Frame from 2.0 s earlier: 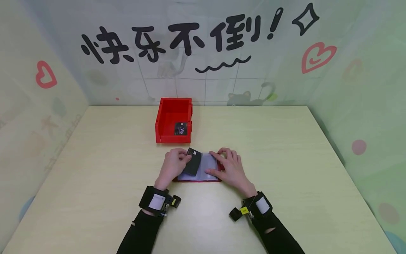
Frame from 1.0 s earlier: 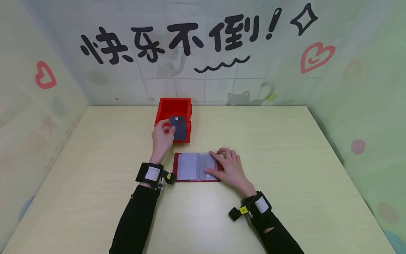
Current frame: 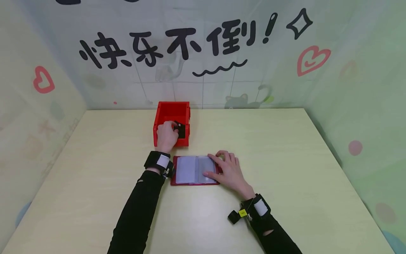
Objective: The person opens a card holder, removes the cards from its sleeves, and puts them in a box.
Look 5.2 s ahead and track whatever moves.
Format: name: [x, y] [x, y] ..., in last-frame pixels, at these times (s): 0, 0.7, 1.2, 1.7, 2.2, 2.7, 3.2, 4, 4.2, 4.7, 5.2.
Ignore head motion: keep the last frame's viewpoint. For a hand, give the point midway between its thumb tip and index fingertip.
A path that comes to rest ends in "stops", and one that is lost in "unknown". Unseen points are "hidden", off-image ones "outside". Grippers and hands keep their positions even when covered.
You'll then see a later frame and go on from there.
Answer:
left hand: [177, 127] [179, 136] [185, 140] [191, 164] [190, 163] [188, 160] [186, 159] [186, 158] [194, 161] stops
right hand: [204, 163] [204, 163] [205, 163] [205, 163] [205, 160] [197, 163] [195, 167] [208, 162] stops

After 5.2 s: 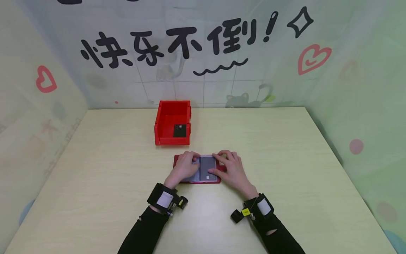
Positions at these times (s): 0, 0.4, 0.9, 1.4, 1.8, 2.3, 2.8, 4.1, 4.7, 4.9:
black chip card: [207, 169] [208, 169] [207, 168] [205, 167] [204, 167] [190, 164] [179, 142] [180, 128] stops
left hand: [197, 159] [199, 156] [198, 156] [195, 156] [197, 158] [186, 153] [173, 133] [178, 124] [181, 132] [181, 134]

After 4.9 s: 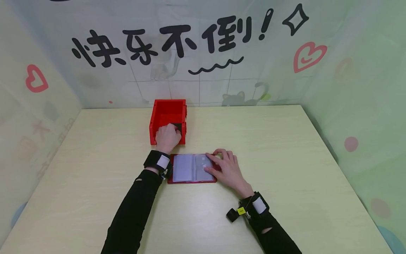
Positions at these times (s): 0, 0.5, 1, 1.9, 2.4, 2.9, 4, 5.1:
left hand: [177, 134] [179, 142] [188, 165] [187, 163] [185, 157] [186, 156] [192, 162] [190, 161]
right hand: [204, 161] [204, 160] [203, 160] [200, 159] [193, 168] [193, 169] [203, 161] [203, 163]

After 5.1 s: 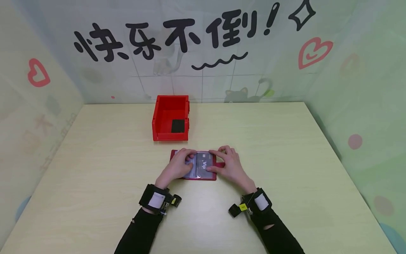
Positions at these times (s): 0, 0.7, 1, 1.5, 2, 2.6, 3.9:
black VIP card: [204, 165] [204, 164] [204, 164] [201, 165] [192, 164] [186, 156] [174, 123]
left hand: [193, 157] [195, 155] [195, 155] [194, 156] [189, 155] [179, 147] [168, 117]

